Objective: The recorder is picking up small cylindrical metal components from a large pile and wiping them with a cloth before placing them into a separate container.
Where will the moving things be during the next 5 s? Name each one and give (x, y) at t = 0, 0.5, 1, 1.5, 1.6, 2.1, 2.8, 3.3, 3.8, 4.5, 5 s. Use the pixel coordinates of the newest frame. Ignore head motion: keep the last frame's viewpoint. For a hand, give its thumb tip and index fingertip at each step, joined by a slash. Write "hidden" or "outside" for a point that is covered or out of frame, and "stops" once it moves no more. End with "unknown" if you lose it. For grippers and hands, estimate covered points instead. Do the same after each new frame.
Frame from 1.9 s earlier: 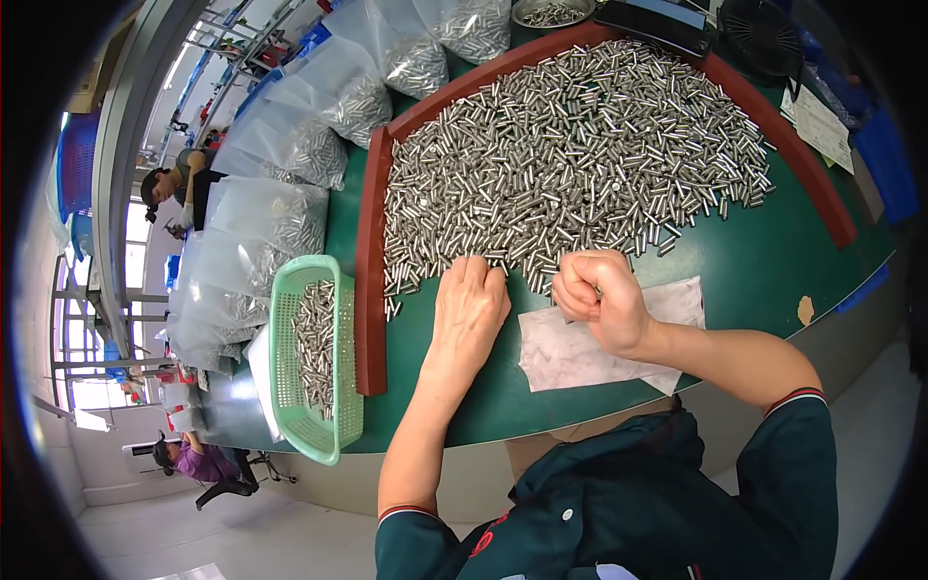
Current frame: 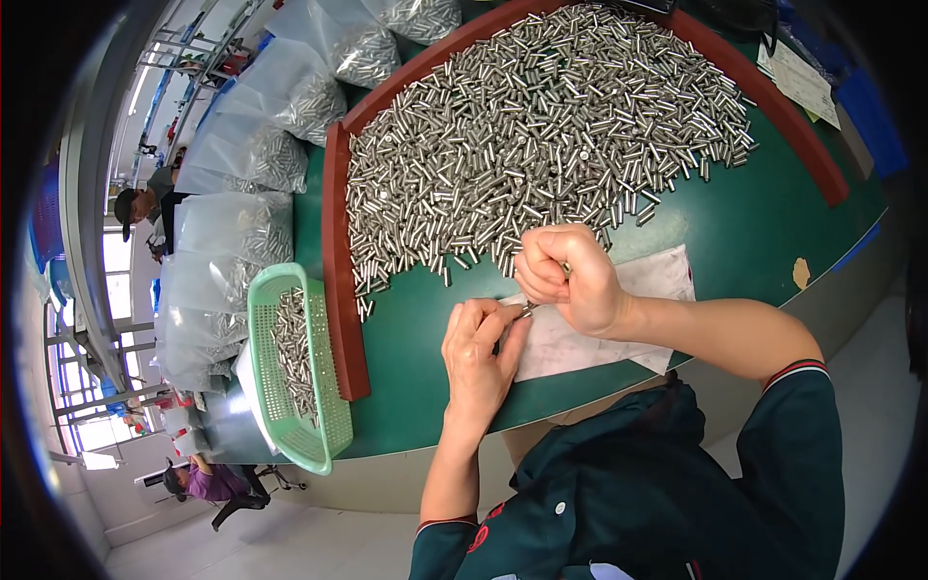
small silver metal cylinder: (523, 309) (525, 309) (525, 311) (514, 298) (512, 295) (469, 290) hidden hidden hidden hidden hidden
small silver metal cylinder: hidden hidden hidden hidden hidden (444, 273) (444, 268) (446, 290) (452, 293) (527, 310) (527, 310)
left hand: (519, 324)/(513, 311) (518, 323)/(514, 313) (519, 323)/(516, 311) (514, 314)/(511, 308) (501, 303)/(499, 298) (449, 288)/(474, 275) (433, 274)/(434, 287) (430, 286)/(444, 287) (439, 286)/(452, 283) (521, 319)/(510, 319) (519, 318)/(509, 321)

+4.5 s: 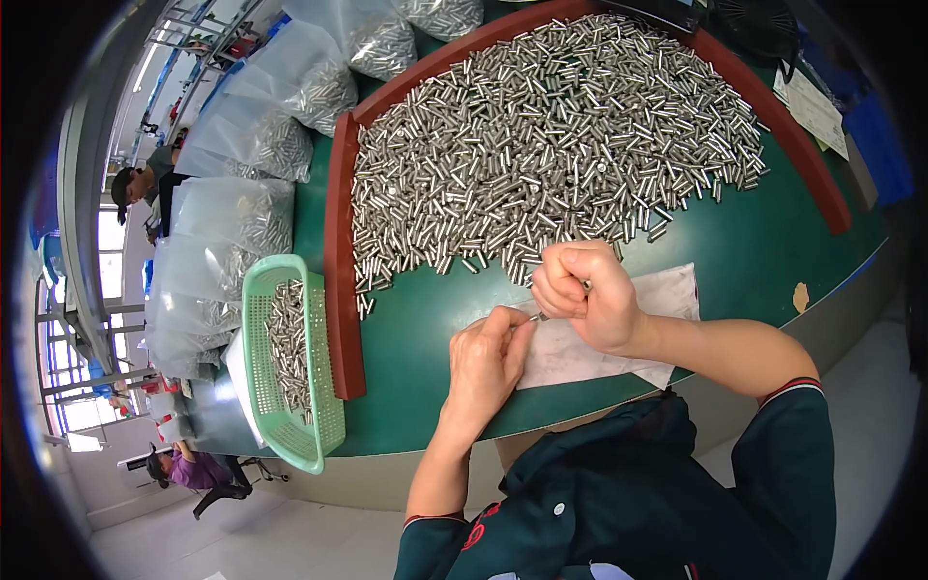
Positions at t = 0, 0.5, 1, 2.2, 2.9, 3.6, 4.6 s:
small silver metal cylinder: hidden hidden hidden (466, 272) (487, 305) (534, 318) (532, 321)
left hand: (526, 328)/(515, 327) (524, 326)/(514, 329) (527, 323)/(516, 329) (466, 270)/(453, 281) (474, 302)/(487, 304) (523, 330)/(516, 328) (524, 330)/(518, 331)
right hand: (558, 256)/(580, 296) (554, 260)/(578, 299) (538, 285)/(563, 319) unknown

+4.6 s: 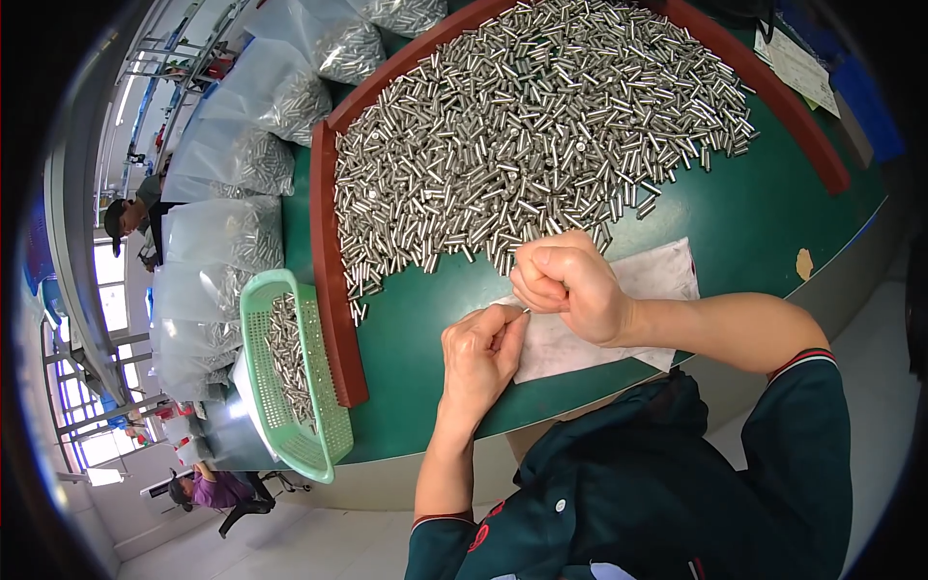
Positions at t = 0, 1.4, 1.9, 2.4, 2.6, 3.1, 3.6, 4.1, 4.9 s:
small dark metal hand tool: hidden (543, 289) (544, 290) (545, 292) (545, 293) (537, 312) (534, 313) hidden hidden
small silver metal cylinder: hidden (468, 250) (466, 289) (492, 296) (514, 310) (524, 312) (525, 312) (525, 312) (500, 299)
left hand: (517, 320)/(511, 322) (459, 267)/(456, 252) (457, 293)/(462, 294) (484, 297)/(495, 288) (508, 318)/(505, 317) (515, 320)/(508, 318) stops
right hand: (533, 261)/(564, 293) (551, 216)/(582, 261) unknown

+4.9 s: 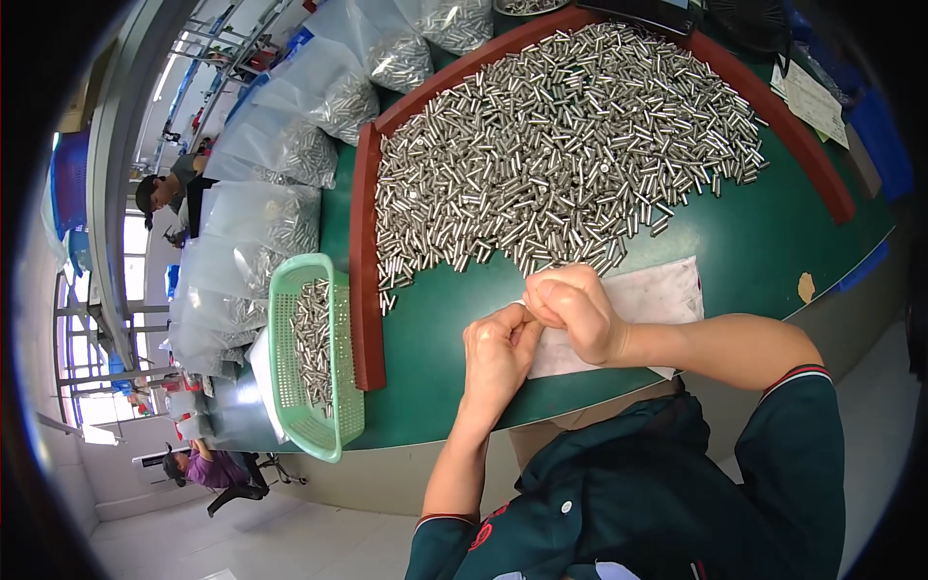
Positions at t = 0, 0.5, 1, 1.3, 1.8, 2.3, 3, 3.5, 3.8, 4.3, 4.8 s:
small dark metal hand tool: hidden (564, 289) (564, 292) (566, 293) (558, 309) (552, 306) (554, 304) (555, 301) (555, 300) (557, 301) (553, 308)
small silver metal cylinder: (521, 303) (493, 293) hidden hidden hidden hidden hidden hidden hidden hidden hidden
small silver metal cylinder: hidden hidden hidden (487, 249) (541, 310) (543, 311) (538, 308) (480, 293) hidden hidden hidden
small silver metal cylinder: hidden hidden hidden hidden hidden hidden hidden hidden (480, 259) (512, 297) (543, 314)
left hand: (538, 321)/(530, 323) (481, 297)/(495, 285) (438, 278)/(460, 296) (476, 256)/(475, 246) (528, 322)/(522, 318) (532, 322)/(526, 318) (531, 314)/(523, 316) (470, 294)/(483, 284) (471, 278)/(476, 286) (504, 303)/(497, 302) (532, 319)/(525, 319)
right hand: (543, 293)/(563, 318) (581, 217)/(602, 258) (577, 218)/(598, 260) (576, 222)/(598, 260) (564, 245)/(586, 282) (559, 249)/(581, 287) (548, 269)/(572, 303) unknown

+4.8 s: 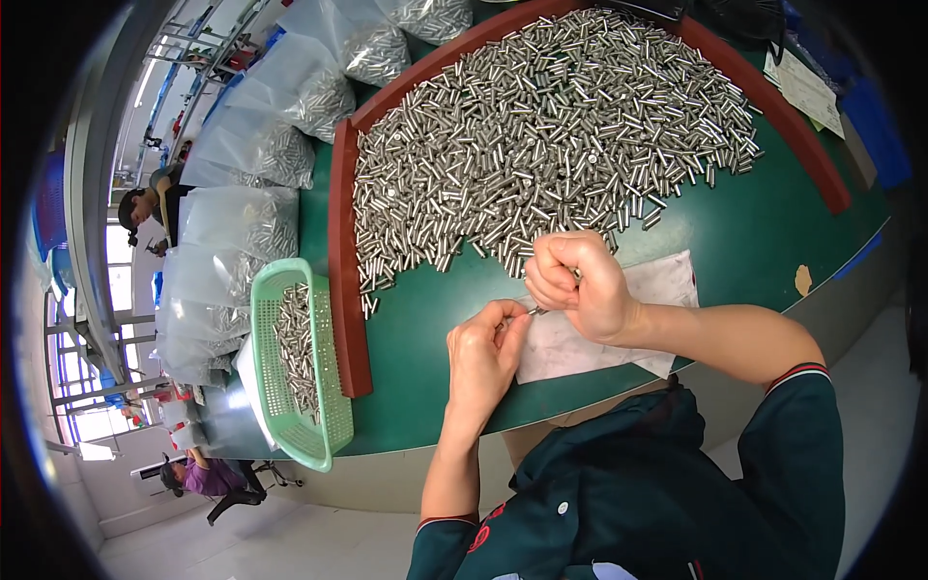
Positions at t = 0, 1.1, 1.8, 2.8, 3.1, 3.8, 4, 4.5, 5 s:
small silver metal cylinder: (532, 312) (531, 313) (460, 311) hidden hidden hidden hidden hidden hidden
small silver metal cylinder: hidden hidden hidden (528, 309) (526, 309) (523, 308) (488, 314) (471, 328) hidden
left hand: (521, 318)/(513, 317) (522, 316)/(515, 315) (439, 297)/(462, 295) (517, 320)/(511, 316) unknown
right hand: (549, 244)/(574, 285) (534, 263)/(558, 299) (566, 224)/(586, 269) (549, 241)/(575, 283) (547, 245)/(573, 285) (536, 273)/(561, 305) (538, 262)/(566, 299) unknown

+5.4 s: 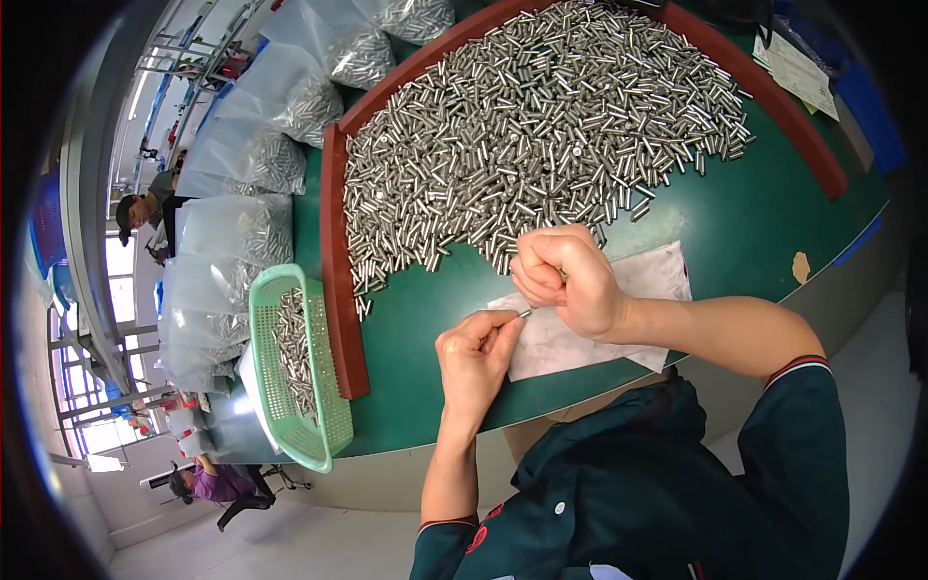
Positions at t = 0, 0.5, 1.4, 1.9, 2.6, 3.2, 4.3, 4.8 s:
small silver metal cylinder: (523, 313) (525, 315) (498, 311) (481, 308) (475, 304) hidden hidden hidden
small silver metal cylinder: hidden hidden hidden hidden hidden (456, 242) (519, 315) hidden
left hand: (513, 326)/(507, 320) (515, 325)/(509, 320) (518, 324)/(511, 326) (475, 313)/(482, 314) (461, 298)/(480, 288) (450, 249)/(436, 267) (513, 325)/(503, 322) (511, 321)/(504, 320)
right hand: (532, 247)/(561, 283) (535, 255)/(561, 288) (526, 282)/(553, 311) (527, 269)/(554, 301) (526, 262)/(552, 294) (527, 263)/(556, 294) (529, 257)/(558, 293) (516, 280)/(544, 311)

